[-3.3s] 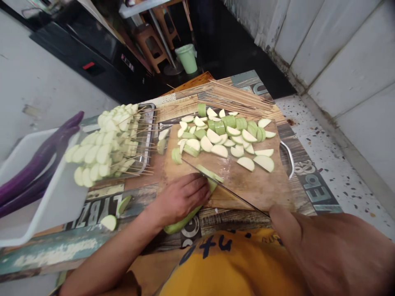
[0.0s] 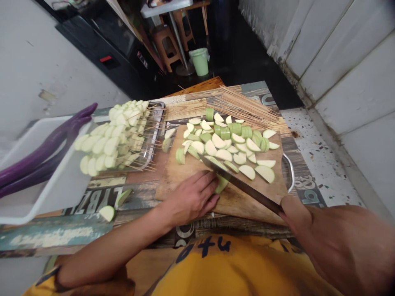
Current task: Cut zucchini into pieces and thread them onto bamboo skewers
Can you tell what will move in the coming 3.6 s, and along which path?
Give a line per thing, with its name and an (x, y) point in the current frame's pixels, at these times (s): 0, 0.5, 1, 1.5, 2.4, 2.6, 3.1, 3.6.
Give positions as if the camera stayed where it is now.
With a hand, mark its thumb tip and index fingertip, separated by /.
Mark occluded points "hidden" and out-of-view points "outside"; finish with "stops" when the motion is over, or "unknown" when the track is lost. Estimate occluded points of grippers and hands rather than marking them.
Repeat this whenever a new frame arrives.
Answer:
cleaver with wooden handle: (248, 190) (246, 189) (244, 190) (247, 194) (244, 197) (242, 198) (240, 199) hidden
green zucchini half: (219, 187) (219, 188) (218, 189) (218, 188) (216, 191) (216, 192) (213, 194) (211, 196)
left hand: (217, 196)/(222, 182) (218, 196)/(223, 183) (219, 197)/(221, 187) (219, 197)/(217, 191) (211, 201)/(214, 194) (212, 201)/(214, 194) (205, 207)/(213, 197) (205, 208)/(211, 199)
right hand: (299, 238)/(282, 219) (297, 223)/(273, 212) (296, 224)/(279, 223) (297, 247)/(286, 233) (298, 256)/(278, 230) (296, 260)/(276, 228) (296, 260)/(277, 239) unknown

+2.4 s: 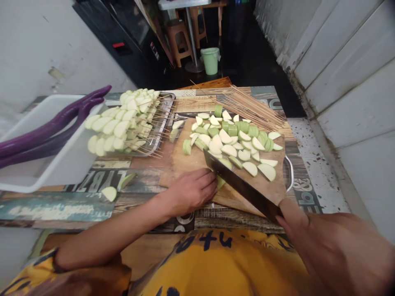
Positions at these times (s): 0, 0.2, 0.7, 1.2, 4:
cleaver with wooden handle: (247, 190) (244, 191) (243, 191) hidden (236, 191)
green zucchini half: (220, 183) (219, 183) (217, 184) (214, 187) (209, 190)
left hand: (215, 191)/(217, 185) (215, 191)/(218, 185) (208, 196)/(217, 188) (208, 197)/(214, 189) (205, 207)/(212, 186)

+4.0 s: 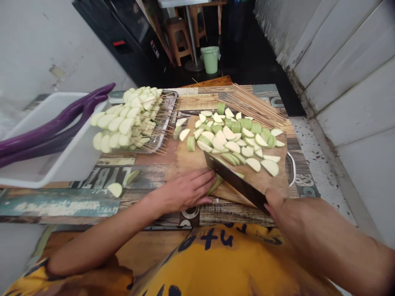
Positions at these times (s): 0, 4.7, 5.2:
cleaver with wooden handle: (241, 186) (228, 198) (229, 198)
green zucchini half: (214, 185) (203, 191) (201, 190)
left hand: (211, 202)/(216, 181) (195, 199)/(204, 192) (193, 202)/(201, 195)
right hand: (297, 219)/(273, 211) (276, 227)/(262, 217) unknown

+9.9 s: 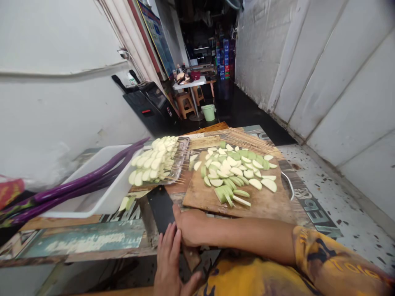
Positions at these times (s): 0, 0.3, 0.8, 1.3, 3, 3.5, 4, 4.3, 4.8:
cleaver with wooden handle: (162, 216) (162, 217) (146, 218) (59, 282) (53, 235) stops
bunch of long purple eggplants: (80, 184) (80, 184) (80, 184) (80, 184) (89, 175) (93, 175) (28, 164) outside (192, 156)
left hand: (195, 257)/(180, 232) (187, 259)/(185, 233) (153, 264)/(140, 242) outside (74, 196)/(58, 173) (70, 202)/(69, 184) (16, 176)/(8, 168) outside (147, 211)/(129, 195)
right hand: (177, 236)/(170, 210) (196, 240)/(186, 219) (207, 235)/(199, 234) (209, 237)/(202, 239) unknown

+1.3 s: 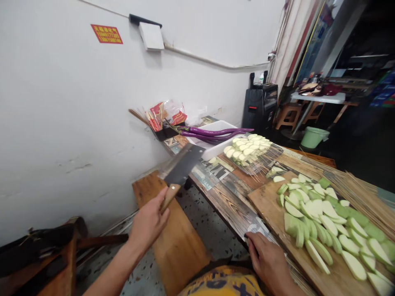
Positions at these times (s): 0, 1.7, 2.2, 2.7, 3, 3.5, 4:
cleaver with wooden handle: (181, 171) (185, 149) stops
bunch of long purple eggplants: (211, 134) (213, 132) (211, 133) (206, 113) (210, 87) (314, 173) (316, 171)
left hand: (171, 210)/(173, 190) (200, 138)/(202, 122) (196, 139)/(199, 130) (197, 115)/(197, 110) (197, 99)/(194, 85) (242, 179)/(241, 161) (258, 194)/(257, 170)

